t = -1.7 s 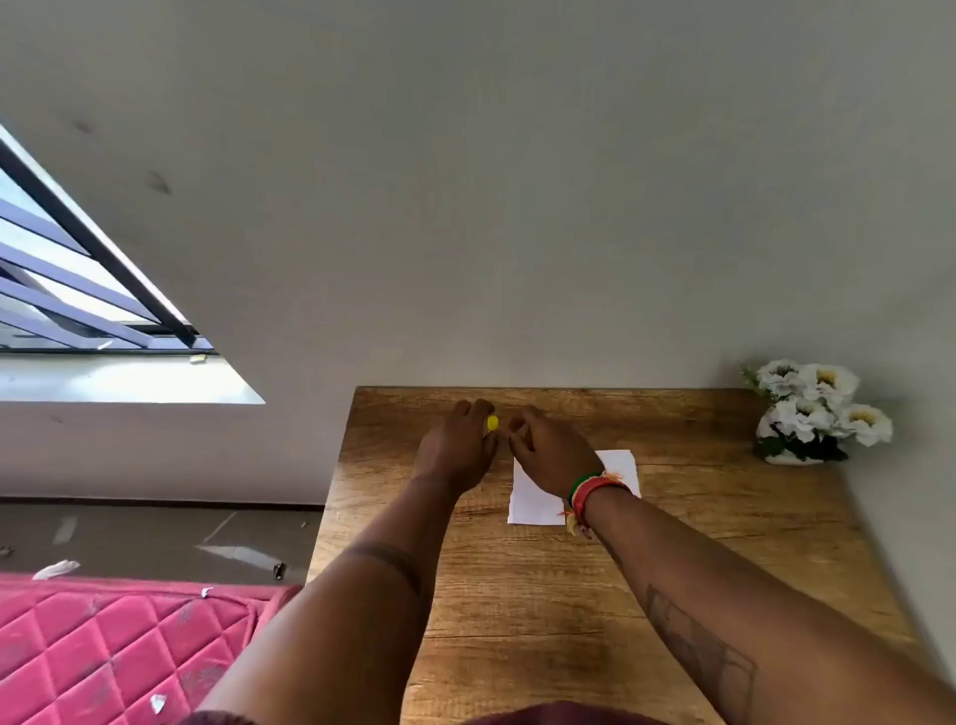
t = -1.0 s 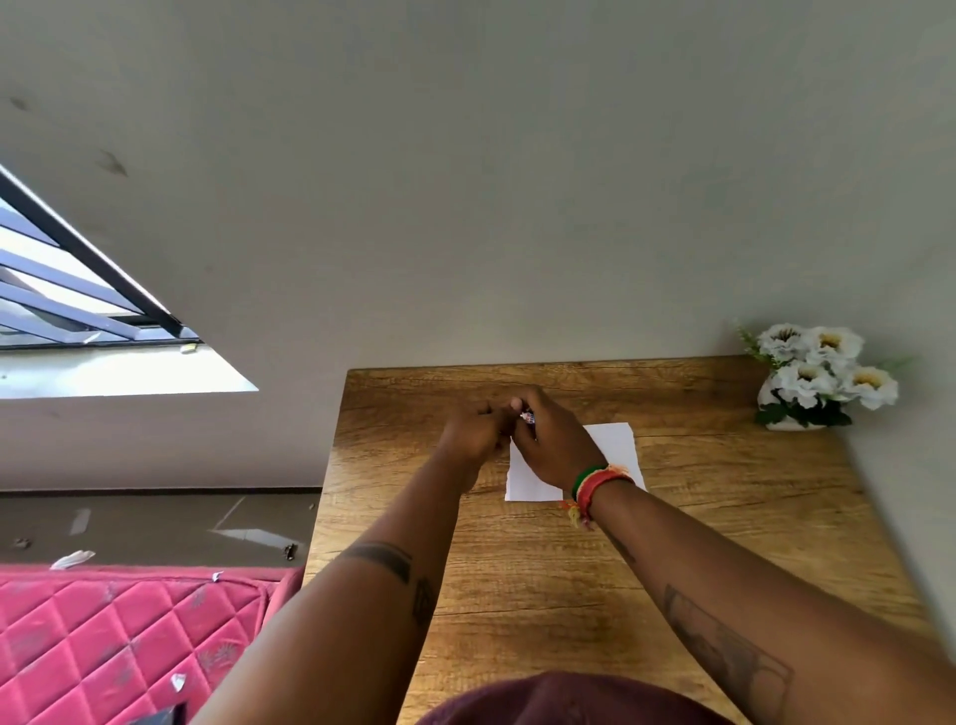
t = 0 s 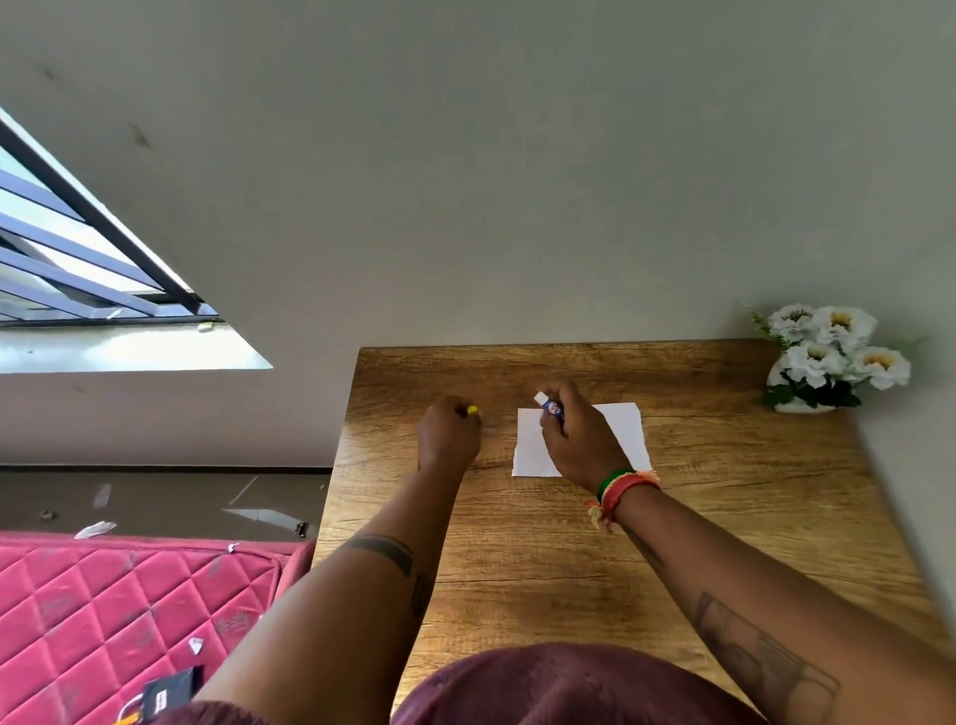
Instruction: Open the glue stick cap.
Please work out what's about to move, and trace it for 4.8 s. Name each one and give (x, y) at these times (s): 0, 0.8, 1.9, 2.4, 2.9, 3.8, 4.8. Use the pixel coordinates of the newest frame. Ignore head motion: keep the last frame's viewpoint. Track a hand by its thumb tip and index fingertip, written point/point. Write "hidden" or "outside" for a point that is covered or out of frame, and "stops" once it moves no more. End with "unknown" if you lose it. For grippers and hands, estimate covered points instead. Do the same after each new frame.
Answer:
blue glue stick: (551, 407) (523, 358) (575, 306) (572, 292) (580, 302) (590, 295) (590, 295)
left hand: (474, 412)/(476, 412) (509, 354)/(518, 359) (576, 296)/(566, 293) (578, 285)/(570, 281) (582, 297)/(570, 292) (594, 294)/(581, 289) (590, 290)/(578, 288)
right hand: (547, 416)/(541, 395) (525, 370)/(521, 344) (603, 309)/(563, 320) (595, 308)/(569, 307) (609, 305)/(559, 321) (620, 300)/(566, 317) (623, 297)/(576, 324)

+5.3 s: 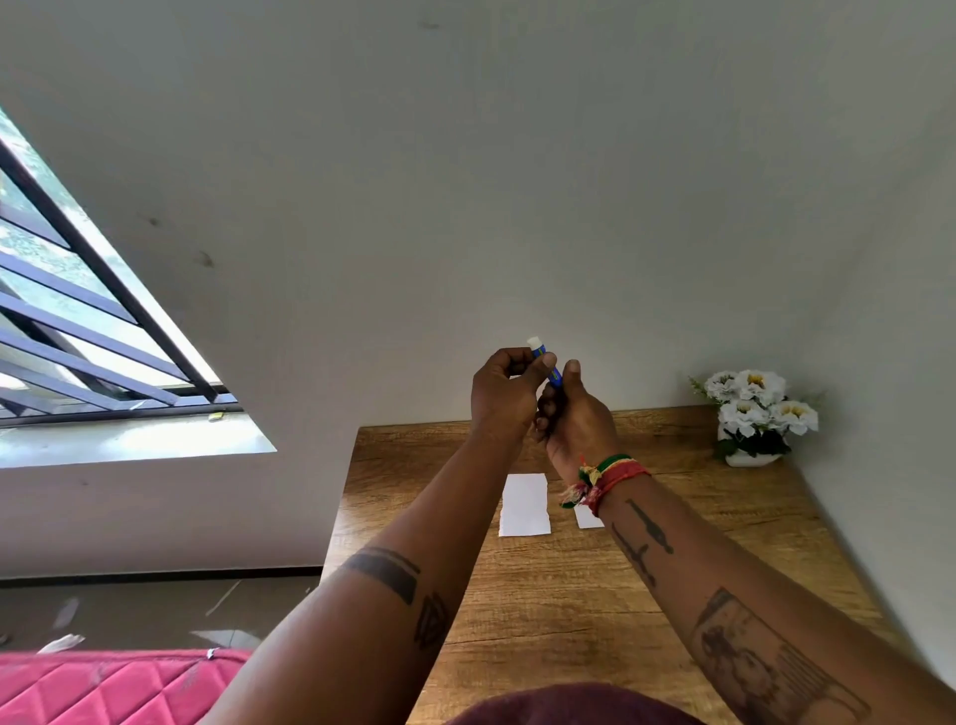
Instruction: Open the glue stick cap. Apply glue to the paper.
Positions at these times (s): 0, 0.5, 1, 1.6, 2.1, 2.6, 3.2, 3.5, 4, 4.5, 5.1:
blue glue stick: (547, 363) (537, 374) (557, 419) (555, 465) (547, 479) (550, 510) (566, 477) (566, 476) (553, 472) (553, 490) (570, 477)
left hand: (546, 358)/(539, 359) (542, 372)/(537, 372) (525, 429)/(529, 419) (515, 504)/(516, 475) (518, 506)/(516, 474) (517, 506)/(515, 474) (517, 506)/(519, 484) (522, 514)/(528, 489) (516, 506)/(529, 485) (518, 510)/(528, 488) (531, 512)/(516, 497)
right hand: (571, 364)/(542, 392) (549, 384)/(535, 389) (564, 428)/(562, 418) (558, 470)/(553, 462) (549, 479)/(545, 472) (548, 510)/(544, 501) (566, 483)/(565, 472) (567, 483)/(563, 473) (554, 471)/(550, 469) (553, 488)/(548, 482) (570, 480)/(567, 475)

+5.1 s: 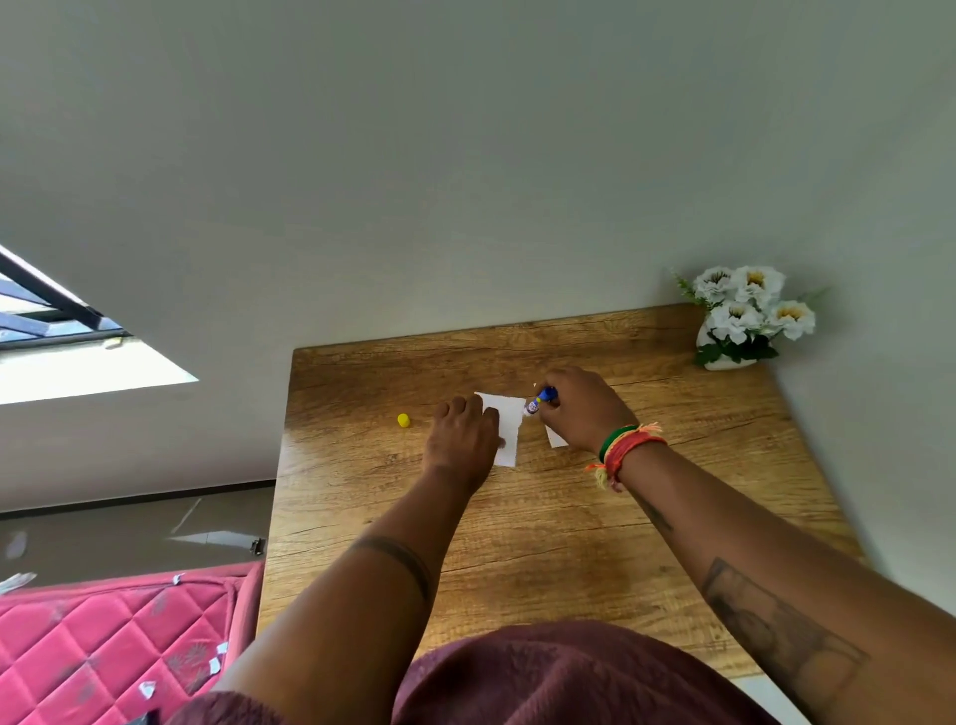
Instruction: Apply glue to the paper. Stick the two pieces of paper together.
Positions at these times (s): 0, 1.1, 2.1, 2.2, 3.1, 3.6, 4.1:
blue glue stick: (542, 398) (520, 419) (518, 444) (526, 438) (519, 393) (525, 370) (514, 361)
left hand: (499, 436)/(483, 419) (505, 436)/(500, 407) (494, 434)/(499, 407) (496, 433)/(500, 405) (495, 439)/(485, 385) (489, 430)/(495, 418) (502, 378)/(509, 373)
right hand: (543, 402)/(539, 395) (520, 416)/(516, 408) (515, 438)/(512, 429) (525, 433)/(522, 426) (521, 395)/(515, 392) (541, 380)/(535, 370) (525, 377)/(516, 366)

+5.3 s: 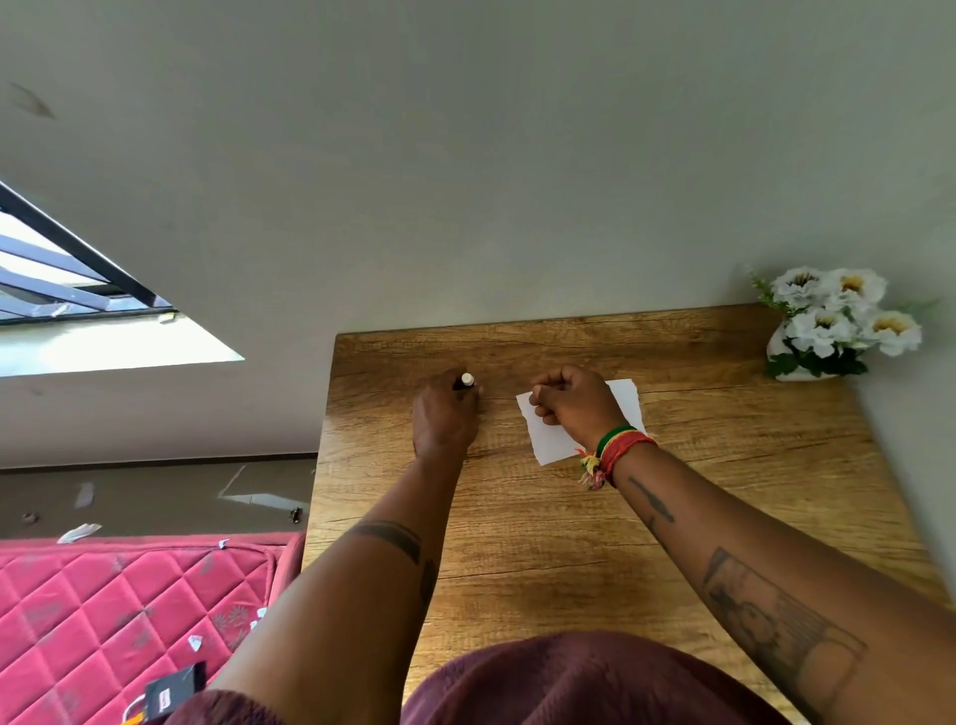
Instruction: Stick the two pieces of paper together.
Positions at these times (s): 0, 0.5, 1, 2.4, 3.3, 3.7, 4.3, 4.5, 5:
white paper piece: (624, 405) (624, 405) hidden (611, 401) (553, 420) stops
left hand: (473, 386)/(474, 384) (477, 382)/(474, 379) (502, 392)/(457, 355) (581, 387)/(572, 381) (529, 414)/(523, 412) (531, 416)/(522, 414) (528, 416)/(518, 411) (527, 418)/(518, 410) (532, 424)/(530, 392)
right hand: (542, 392)/(536, 387) (562, 392)/(554, 388) (576, 397)/(566, 392) (616, 381)/(613, 382) (569, 402)/(573, 390) (570, 401)/(572, 391) (565, 403)/(569, 389) (564, 405)/(559, 377) (560, 410)/(556, 380)

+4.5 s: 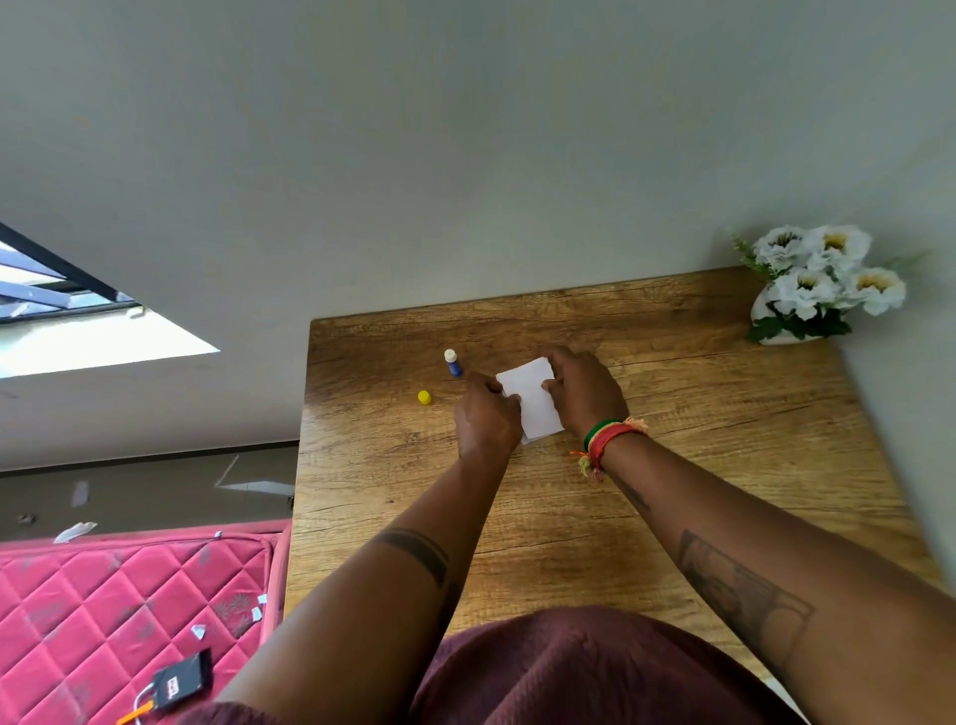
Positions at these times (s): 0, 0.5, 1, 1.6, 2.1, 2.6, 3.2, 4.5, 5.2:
left hand: (508, 397)/(499, 389) (514, 403)/(510, 370) (515, 414)/(491, 366) (513, 425)/(506, 365) (527, 422)/(508, 368) (522, 419)/(505, 366) (524, 420)/(506, 365) (524, 405)/(457, 365) (528, 418)/(516, 372)
right hand: (546, 382)/(540, 353) (542, 387)/(537, 357) (538, 399)/(538, 359) (538, 404)/(551, 355) (546, 415)/(548, 355) (543, 371)/(571, 354) (545, 421)/(574, 384) (539, 411)/(575, 374) (533, 412)/(574, 378)

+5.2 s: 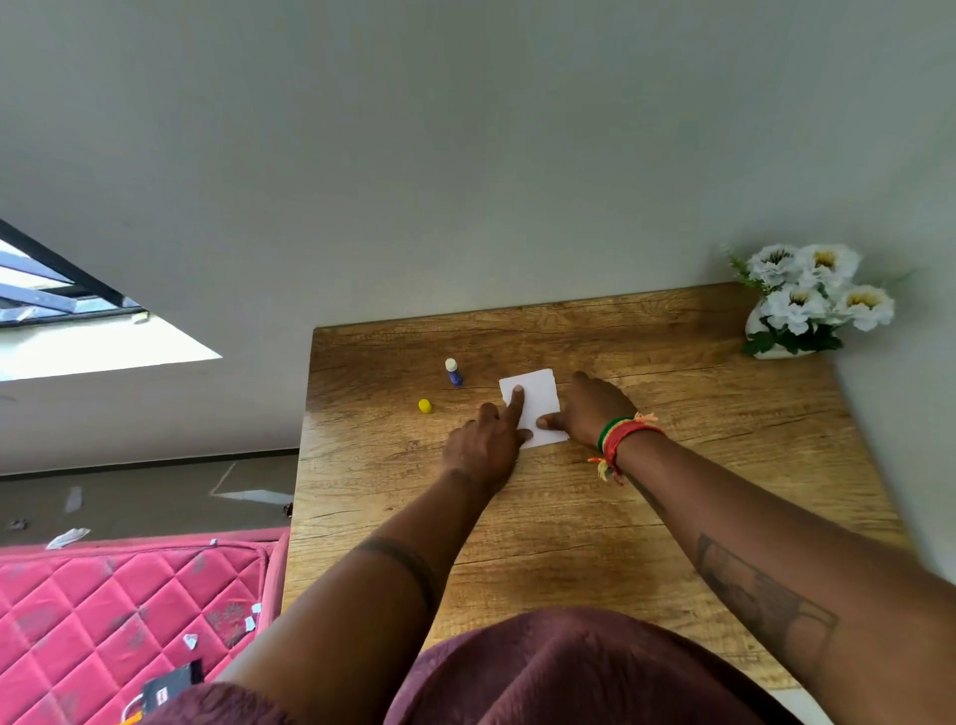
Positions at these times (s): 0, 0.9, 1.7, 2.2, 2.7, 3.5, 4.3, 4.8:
left hand: (527, 427)/(516, 382) (528, 428)/(516, 377) (526, 427)/(515, 375) (526, 428)/(500, 369) (527, 429)/(500, 369) (525, 431)/(500, 370) (483, 434)/(480, 435) (413, 430)/(414, 435)
right hand: (532, 421)/(573, 388) (534, 385)/(570, 393) (545, 366)/(569, 384) (531, 364)/(556, 384) (546, 378)/(565, 383) (546, 413)/(565, 375) (536, 414)/(542, 403) (441, 418)/(451, 417)

